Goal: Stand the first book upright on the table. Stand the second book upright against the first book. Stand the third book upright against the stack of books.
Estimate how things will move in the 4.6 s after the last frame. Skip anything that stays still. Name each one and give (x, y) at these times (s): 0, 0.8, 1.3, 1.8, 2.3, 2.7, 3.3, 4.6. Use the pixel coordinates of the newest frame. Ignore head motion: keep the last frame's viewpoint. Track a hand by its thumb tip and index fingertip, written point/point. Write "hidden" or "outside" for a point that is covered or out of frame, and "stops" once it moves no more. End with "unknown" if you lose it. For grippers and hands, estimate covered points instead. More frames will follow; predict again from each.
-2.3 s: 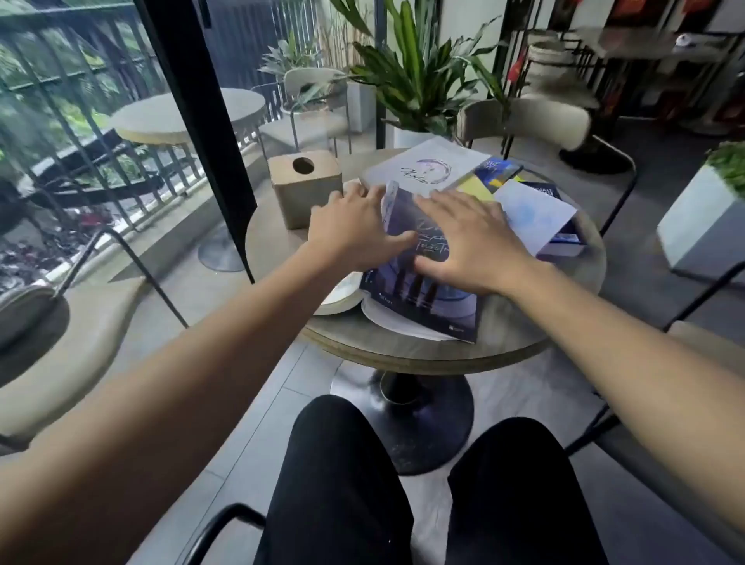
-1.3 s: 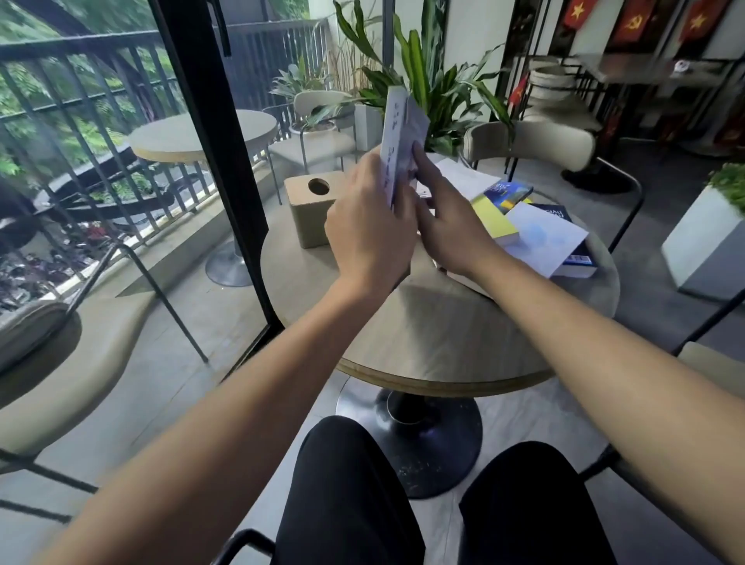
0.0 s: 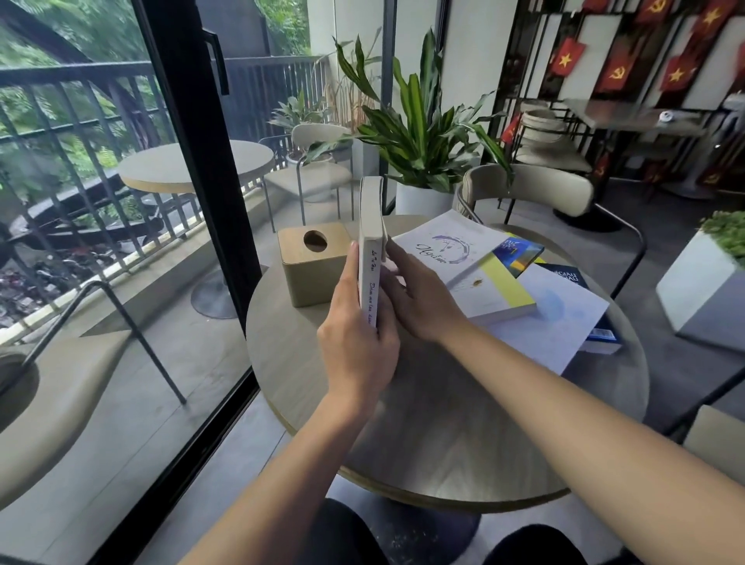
dark purple book with white spine: (371, 262) (365, 245) (369, 240) (375, 246) (379, 248) (389, 246) (384, 250) (410, 253)
white book with calligraphy title: (447, 246) (428, 259) (429, 254) (448, 203) (452, 194) (429, 237) (403, 246) (427, 254)
white and yellow book: (489, 291) (489, 291) (489, 291) (489, 291) (489, 291) (489, 291) (489, 291) (457, 285)
left hand: (374, 292)/(351, 245) (370, 278)/(352, 245) (377, 277)/(356, 245) (380, 284)/(364, 250) (385, 283)/(366, 243) (395, 285)/(377, 244) (413, 292)/(376, 247) (422, 304)/(389, 234)
right hand: (377, 266)/(376, 233) (393, 229)/(419, 208) (419, 199)/(431, 191) (453, 145)/(458, 134) (470, 135)/(470, 127) (433, 163)/(424, 162) (415, 200)/(396, 216) (459, 284)/(492, 274)

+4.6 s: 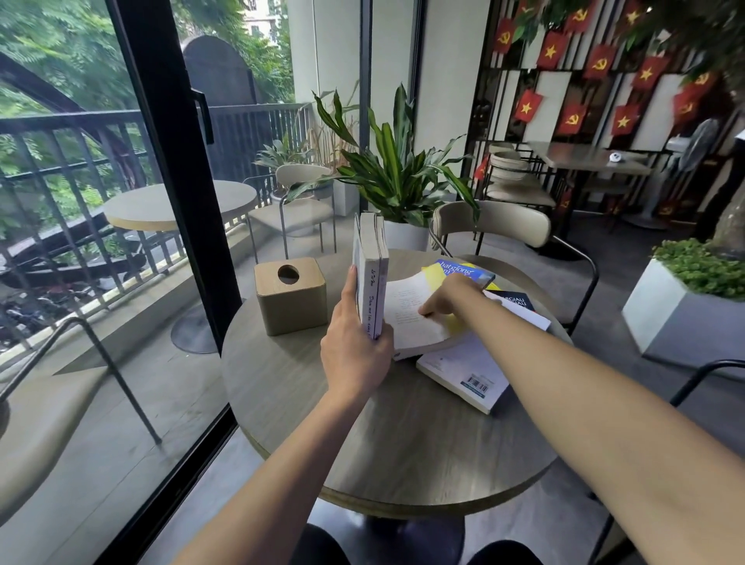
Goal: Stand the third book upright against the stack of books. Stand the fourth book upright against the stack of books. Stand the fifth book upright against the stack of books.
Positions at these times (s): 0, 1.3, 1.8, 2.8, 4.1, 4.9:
white and yellow book: (419, 311) (387, 307) stops
pale lavender book with barcode: (471, 363) (471, 363) (480, 349) (443, 310) (398, 283) (402, 285)
blue book: (466, 275) (466, 275) (466, 275) (466, 275) (466, 275) (441, 289)
left hand: (381, 328)/(350, 267) (410, 337)/(363, 276) (401, 345)/(360, 278) (401, 345)/(357, 272) (411, 335)/(354, 275) (413, 336)/(355, 274)
right hand: (418, 310)/(450, 300) (382, 301)/(376, 287) (459, 303)/(500, 288) (448, 248)/(474, 263) (431, 228)/(455, 227) (435, 295)/(460, 286)

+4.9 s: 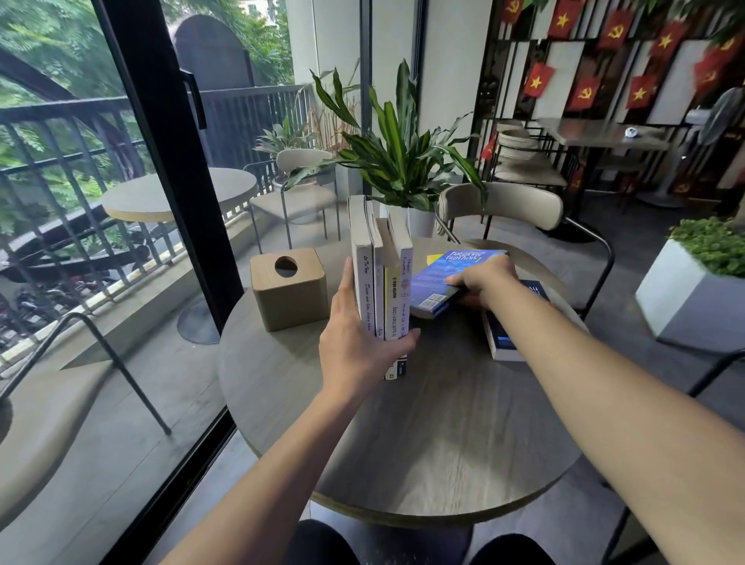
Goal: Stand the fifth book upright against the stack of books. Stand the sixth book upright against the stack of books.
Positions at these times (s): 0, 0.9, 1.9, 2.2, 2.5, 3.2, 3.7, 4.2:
blue book: (448, 280) (423, 285) (423, 291) (423, 292) (423, 285) (427, 286) (425, 281) (425, 281)
black book with orange band: (512, 326) (512, 326) (525, 320) (500, 285) (454, 280) (445, 312) (445, 302) (445, 296)
yellow book: (434, 260) (434, 260) (434, 260) (434, 260) (434, 260) (434, 260) (434, 260) (477, 282)
left hand: (418, 331)/(355, 266) (422, 332)/(352, 262) (427, 321)/(361, 268) (429, 321)/(361, 267) (435, 322)/(355, 262) (428, 315)/(355, 264) (441, 321)/(354, 280) (443, 321)/(356, 281)
right hand: (442, 285)/(468, 275) (413, 299)/(416, 272) (484, 321)/(518, 317) (498, 274)/(521, 271) (449, 283)/(464, 256) (422, 316)/(434, 272) (471, 262)/(451, 287) (458, 295)/(514, 276)

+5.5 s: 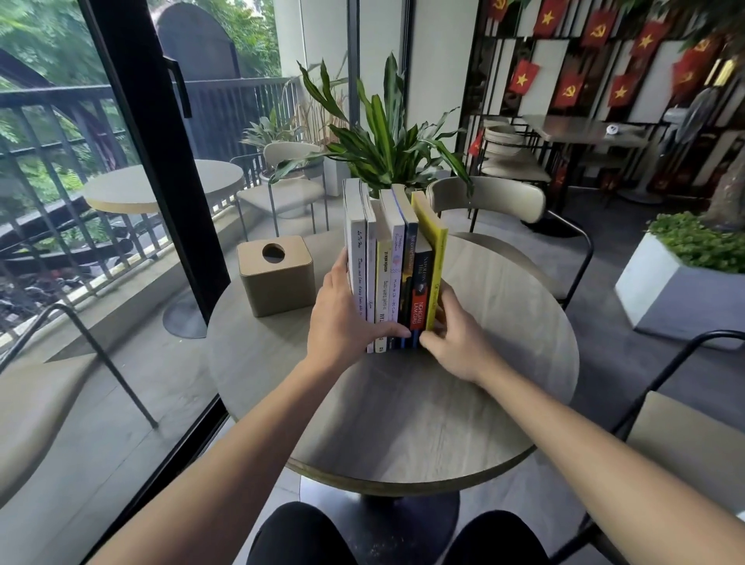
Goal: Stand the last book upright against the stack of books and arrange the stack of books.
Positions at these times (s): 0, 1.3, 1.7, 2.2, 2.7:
white and yellow book: (382, 280) (376, 270) stops
pale lavender book with barcode: (395, 270) (388, 258) stops
blue book: (407, 270) (400, 259) stops
black book with orange band: (420, 291) (412, 276) stops
yellow book: (432, 262) (414, 241) (418, 242) stops
tan tissue box: (277, 275) (303, 270) stops
left hand: (412, 331)/(353, 254) (370, 316)/(354, 258) (376, 315)/(351, 254) (375, 312)/(348, 253) (382, 313)/(343, 248)
right hand: (415, 330)/(422, 276) (369, 322)/(411, 252) (376, 320)/(407, 253) (379, 319)/(409, 254) (382, 312)/(412, 248)

